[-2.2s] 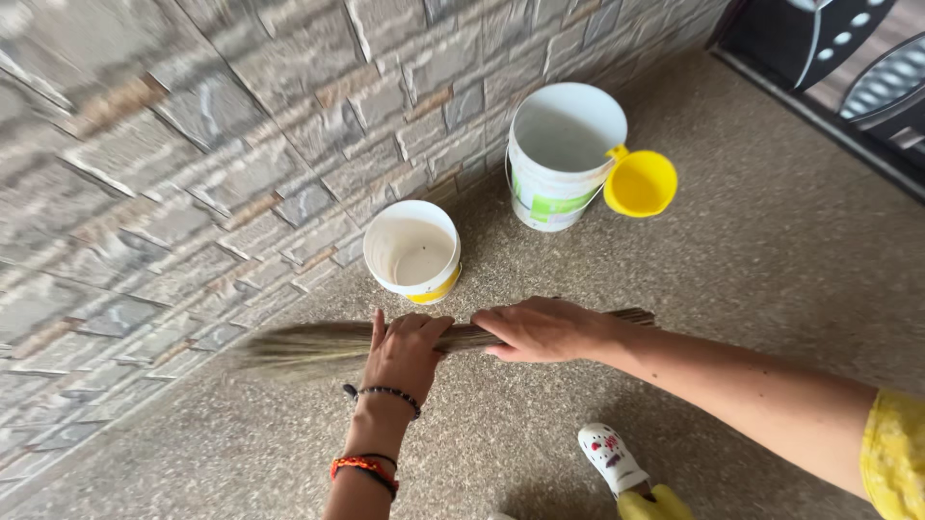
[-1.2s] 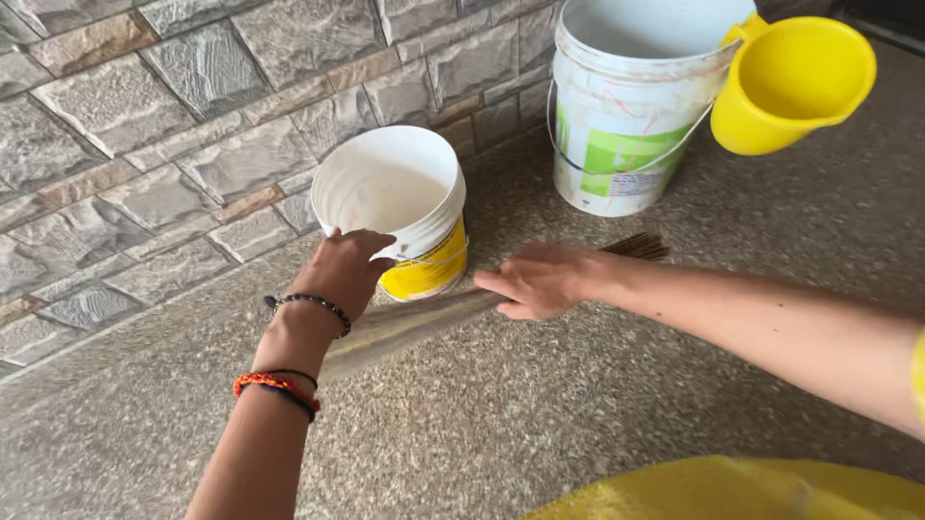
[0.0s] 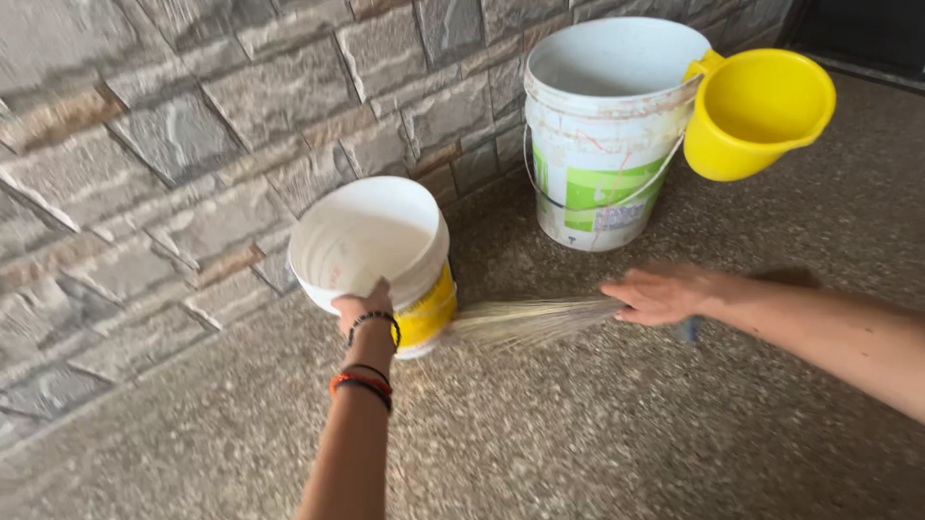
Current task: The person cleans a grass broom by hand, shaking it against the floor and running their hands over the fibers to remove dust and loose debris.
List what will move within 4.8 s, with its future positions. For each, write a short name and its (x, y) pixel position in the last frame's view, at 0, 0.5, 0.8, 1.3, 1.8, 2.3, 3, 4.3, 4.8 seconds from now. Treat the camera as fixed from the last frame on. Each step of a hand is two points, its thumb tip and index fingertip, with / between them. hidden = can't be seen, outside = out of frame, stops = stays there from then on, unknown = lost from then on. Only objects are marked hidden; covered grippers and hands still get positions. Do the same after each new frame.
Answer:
grass broom: (607, 306) (573, 290) (568, 295) (560, 297) (518, 341) (540, 325) (504, 363) (507, 357) (547, 353)
small white bucket with yellow label: (376, 264) (367, 270) (364, 276) (317, 267) (308, 267) (328, 239) (454, 216) (503, 216) (503, 216)
left hand: (384, 279)/(328, 301) (378, 280)/(315, 317) (357, 325)/(357, 332) (302, 338)/(296, 338) (292, 333)/(294, 336) (314, 302)/(316, 302) (440, 252)/(429, 262) (379, 358)/(380, 335) (388, 395)/(404, 357)
right hand: (613, 313)/(618, 303) (574, 299)/(586, 301) (561, 296)/(570, 299) (563, 308)/(564, 289) (526, 353)/(507, 326) (550, 338)/(536, 314) (527, 375)/(505, 350) (532, 370)/(511, 345) (557, 365)/(545, 336)

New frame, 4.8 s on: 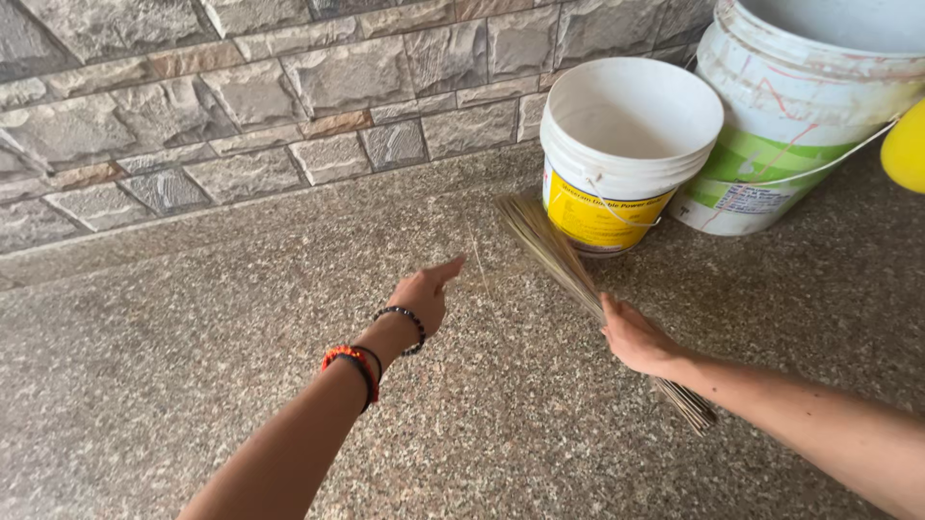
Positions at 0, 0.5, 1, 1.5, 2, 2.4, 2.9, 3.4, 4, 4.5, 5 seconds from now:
grass broom: (600, 309) (549, 338) (590, 342) (627, 351) (562, 386) (575, 364) (503, 381) (515, 287) (455, 308) (414, 325) (425, 311)
left hand: (437, 286)/(462, 258) (460, 291)/(494, 247) (482, 287)/(511, 249) (479, 292)/(504, 257) (442, 308)/(480, 260) (401, 331)/(435, 277) (368, 324)/(397, 279) (287, 328)/(321, 281) (255, 354)/(290, 305) (240, 354)/(277, 305) (236, 369)/(259, 302)
right hand: (605, 324)/(603, 293) (566, 353)/(546, 328) (628, 382)/(598, 330) (655, 378)/(632, 339) (599, 411)/(564, 374) (593, 384)/(579, 343) (525, 395)/(499, 361) (511, 294)/(518, 281) (459, 318)/(457, 305) (425, 336)/(415, 307) (429, 320)/(426, 303)

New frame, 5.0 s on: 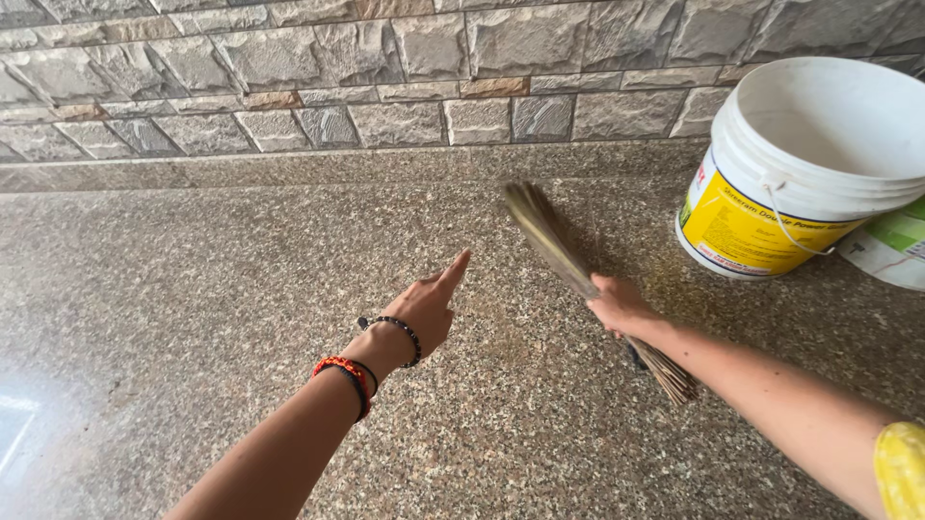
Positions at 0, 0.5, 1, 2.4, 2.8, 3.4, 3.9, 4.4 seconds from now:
grass broom: (590, 289) (554, 319) (613, 330) (595, 328) (538, 350) (572, 355) (584, 319) (529, 318)
left hand: (442, 310)/(467, 251) (440, 315)/(465, 258) (427, 320)/(471, 263) (424, 326)/(464, 266) (426, 330)/(463, 269) (420, 374)/(445, 294) (409, 412)/(426, 326) (423, 366)/(447, 286)
right hand: (595, 299)/(589, 282) (572, 332)/(553, 305) (630, 345)/(620, 309) (607, 344)/(599, 312) (551, 361)/(538, 330) (591, 367)/(592, 356) (601, 320)/(605, 322) (533, 322)/(541, 327)

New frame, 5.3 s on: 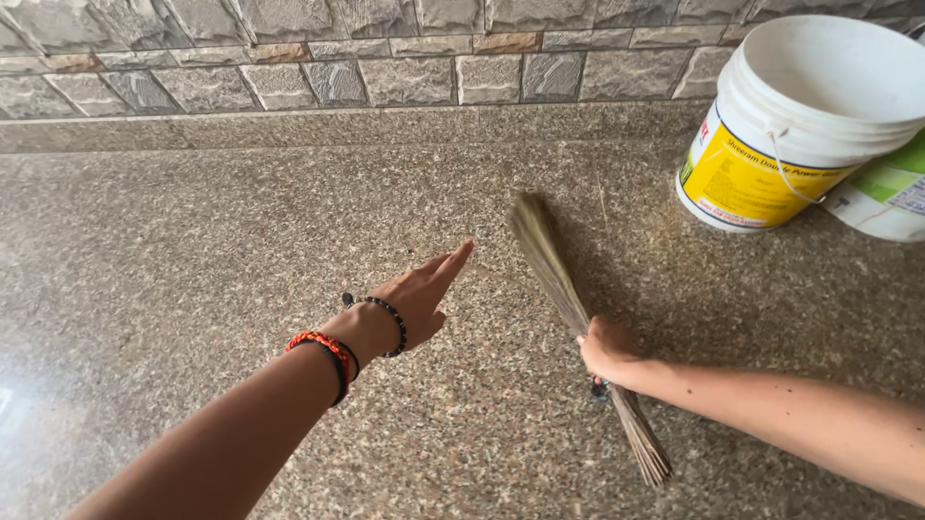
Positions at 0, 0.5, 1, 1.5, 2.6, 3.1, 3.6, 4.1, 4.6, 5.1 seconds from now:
grass broom: (584, 332) (488, 349) (495, 318) (467, 334) (486, 319) (469, 332) (463, 357) (462, 323) (472, 341) (442, 348)
left hand: (430, 311)/(467, 243) (364, 312)/(396, 244) (355, 308)/(397, 243) (354, 306)/(394, 243) (354, 315)/(394, 248) (360, 325)/(390, 250) (360, 327)/(388, 249) (333, 318)/(377, 255) (322, 312)/(373, 265) (318, 331)/(376, 271)
right hand: (578, 334)/(591, 341) (496, 359)/(494, 359) (498, 329)/(503, 328) (478, 351)/(478, 346) (492, 327)/(496, 324) (477, 342)/(483, 346) (475, 373)/(475, 367) (472, 327)/(475, 331) (477, 350)/(475, 328) (457, 360)/(444, 330)

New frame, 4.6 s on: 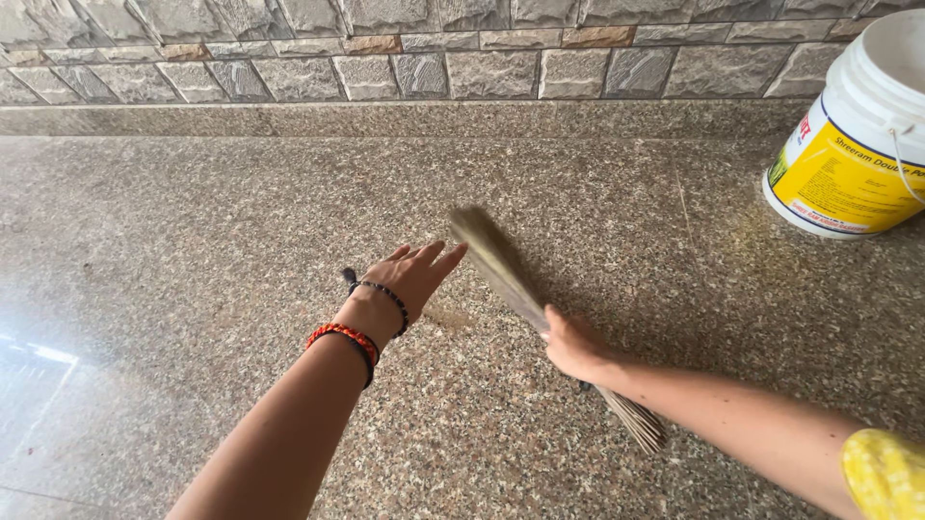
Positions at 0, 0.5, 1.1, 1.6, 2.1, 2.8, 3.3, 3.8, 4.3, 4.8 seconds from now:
grass broom: (549, 326) (520, 332) (525, 355) (520, 342) (547, 336) (545, 247) (566, 213) (600, 217) (551, 232) (529, 247)
left hand: (411, 288)/(465, 243) (409, 306)/(470, 249) (412, 306)/(470, 251) (410, 307)/(475, 261) (427, 291)/(476, 257) (400, 232)/(429, 198) (468, 201)/(488, 169) (491, 202)/(515, 178) (489, 209)/(490, 189) (437, 197)/(419, 183)
right hand: (557, 336)/(551, 315) (536, 344)/(522, 314) (542, 372)/(524, 334) (544, 356)/(524, 326) (555, 352)/(546, 323) (534, 243)/(540, 248) (554, 198)/(557, 206) (587, 213)/(591, 215) (544, 238)/(546, 231) (532, 253)/(534, 225)

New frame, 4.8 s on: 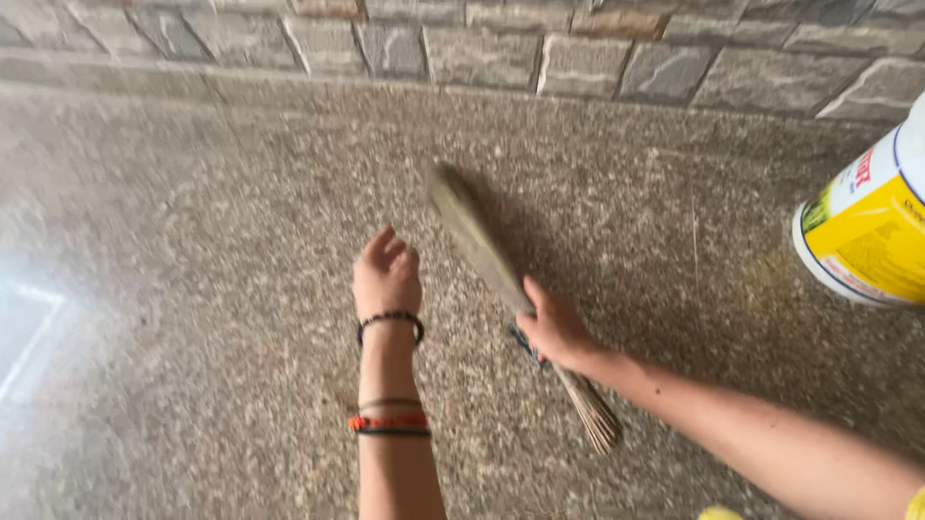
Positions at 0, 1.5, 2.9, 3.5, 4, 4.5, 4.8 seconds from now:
grass broom: (520, 303) (525, 239) (523, 264) (547, 296) (514, 251) (529, 285) (524, 277)
left hand: (408, 248)/(387, 225) (365, 325)/(342, 304) (380, 305)/(358, 288) (374, 313)/(349, 295) (350, 325)/(322, 308) stops
right hand: (524, 313)/(527, 274) (522, 244)/(518, 225) (547, 271)/(534, 255) (570, 268)/(559, 280) (533, 247)/(534, 256) (549, 263)/(547, 274) (534, 260)/(539, 267)

